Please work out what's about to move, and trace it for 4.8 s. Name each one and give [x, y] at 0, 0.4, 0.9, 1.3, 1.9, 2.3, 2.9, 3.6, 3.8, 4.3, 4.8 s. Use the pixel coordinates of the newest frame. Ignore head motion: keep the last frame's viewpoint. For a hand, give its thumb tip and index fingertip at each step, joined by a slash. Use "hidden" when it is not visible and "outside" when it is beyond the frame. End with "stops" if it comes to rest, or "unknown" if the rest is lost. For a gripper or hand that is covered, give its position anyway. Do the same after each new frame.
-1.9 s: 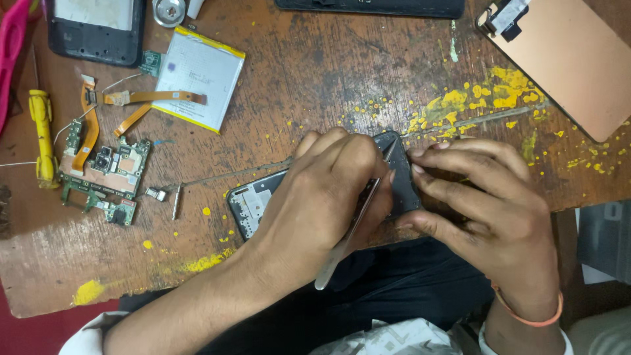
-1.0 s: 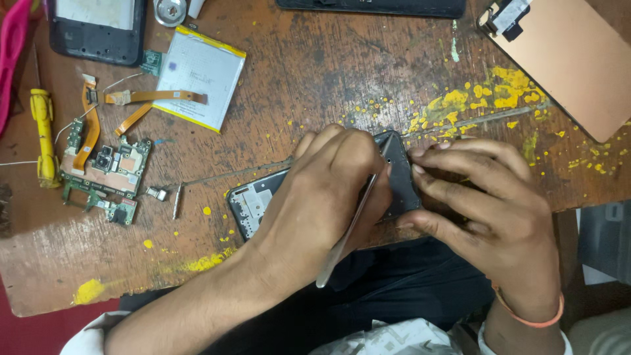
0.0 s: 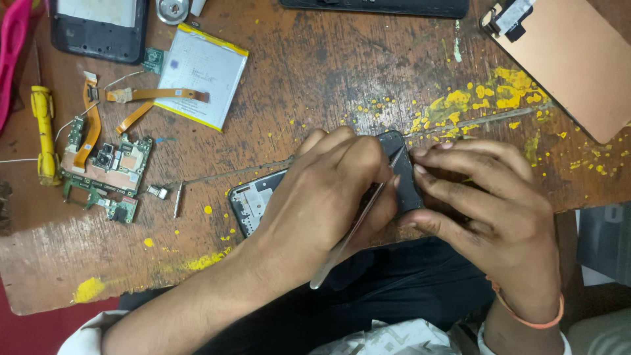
black phone mid-frame: [326, 194] [327, 194] [327, 194] [328, 193] [324, 191] [313, 196] [320, 207] [338, 199] [333, 193] [332, 184] [332, 184]
metal tweezers: [359, 217] [359, 217] [357, 217] [358, 216] [352, 212] [335, 258] [202, 230] [340, 292] [350, 234] [367, 220] [362, 209]
left hand: [394, 191]/[379, 181] [396, 192]/[378, 180] [396, 194]/[378, 181] [394, 191]/[378, 180] [378, 188]/[366, 179] [398, 287]/[386, 199] [287, 171]/[302, 140] [389, 306]/[393, 239] [383, 217]/[373, 186] [392, 202]/[381, 186] [389, 191]/[383, 170]
right hand: [408, 222]/[419, 175] [409, 222]/[420, 175] [408, 222]/[420, 175] [409, 221]/[420, 174] [405, 212]/[418, 174] [399, 214]/[404, 180] [509, 211]/[526, 158] [415, 223]/[429, 162] [410, 224]/[433, 165] [407, 212]/[435, 182] [407, 213]/[437, 182]

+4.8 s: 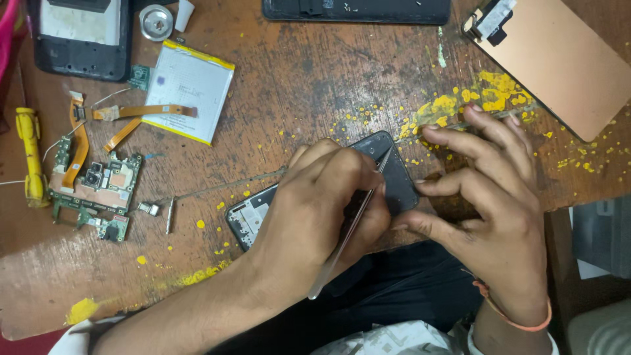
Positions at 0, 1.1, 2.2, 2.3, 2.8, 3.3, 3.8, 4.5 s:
metal tweezers: [353, 223] [352, 221] [346, 222] [348, 224] [349, 226] [335, 225] [358, 246] [351, 240]
left hand: [379, 203]/[371, 183] [376, 205]/[366, 181] [374, 203]/[362, 187] [373, 202]/[365, 182] [373, 198]/[359, 190] [358, 193]/[343, 190] [383, 226]/[380, 212] [385, 220]/[371, 205]
right hand: [399, 224]/[427, 191] [398, 192]/[403, 151] [399, 195]/[404, 157] [400, 196]/[405, 157] [401, 195]/[405, 157] [400, 194]/[405, 156] [411, 230]/[406, 161] [406, 219]/[421, 181]

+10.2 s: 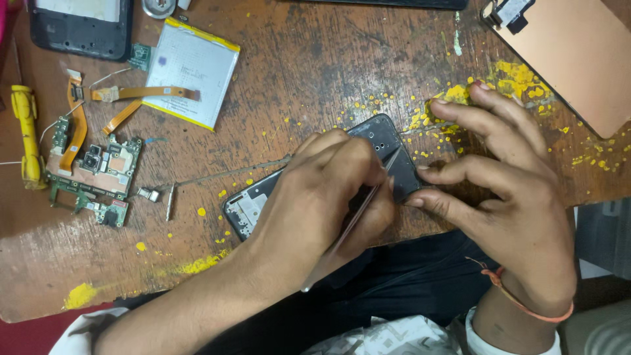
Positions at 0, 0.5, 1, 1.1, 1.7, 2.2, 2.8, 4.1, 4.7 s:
left hand: [384, 203]/[369, 184] [389, 203]/[373, 186] [391, 200]/[373, 182] [384, 212]/[371, 199] [392, 202]/[372, 189] [392, 200]/[375, 185] [392, 204]/[377, 191] [391, 201]/[372, 188] [386, 200]/[371, 186]

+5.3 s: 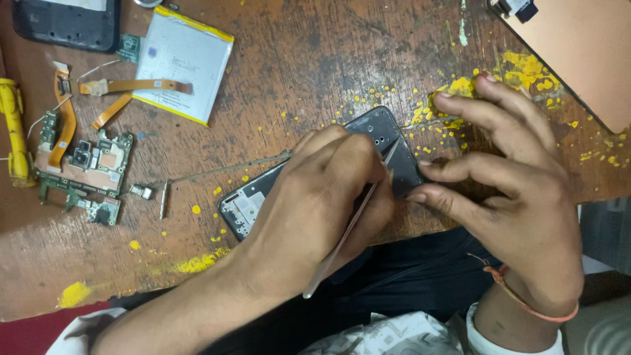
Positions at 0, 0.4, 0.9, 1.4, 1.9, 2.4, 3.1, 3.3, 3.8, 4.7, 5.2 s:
left hand: [387, 195]/[372, 184] [388, 198]/[373, 180] [389, 198]/[373, 186] [389, 200]/[374, 186] [391, 201]/[376, 187] [392, 203]/[376, 191] [392, 208]/[373, 197] stops

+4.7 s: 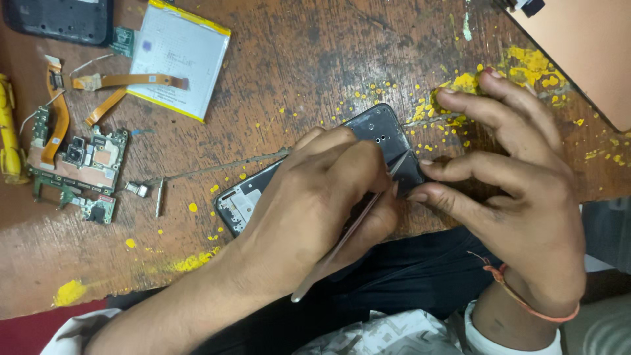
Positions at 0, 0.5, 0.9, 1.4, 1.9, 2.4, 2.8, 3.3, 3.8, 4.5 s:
black phone mid-frame: [319, 180] [319, 181] [319, 180] [320, 180] [319, 180] [310, 187] [294, 177] [342, 213] [327, 186] [325, 183]
metal tweezers: [353, 225] [351, 225] [350, 226] [348, 220] [339, 221] [298, 243] [229, 217] [360, 300] [341, 226] [365, 231]
left hand: [393, 207]/[378, 193] [391, 208]/[376, 194] [391, 208]/[376, 191] [384, 206]/[363, 190] [376, 207]/[358, 195] [305, 252]/[308, 198] [281, 136]/[264, 126] [359, 277]/[360, 238] [378, 206]/[368, 155] [389, 222]/[392, 195]
right hand: [419, 200]/[433, 170] [418, 198]/[433, 167] [418, 198]/[431, 168] [418, 198]/[432, 167] [415, 202]/[432, 169] [417, 195]/[434, 146] [448, 167]/[450, 128] [449, 187]/[447, 155] [420, 205]/[435, 150] [419, 199]/[437, 165]

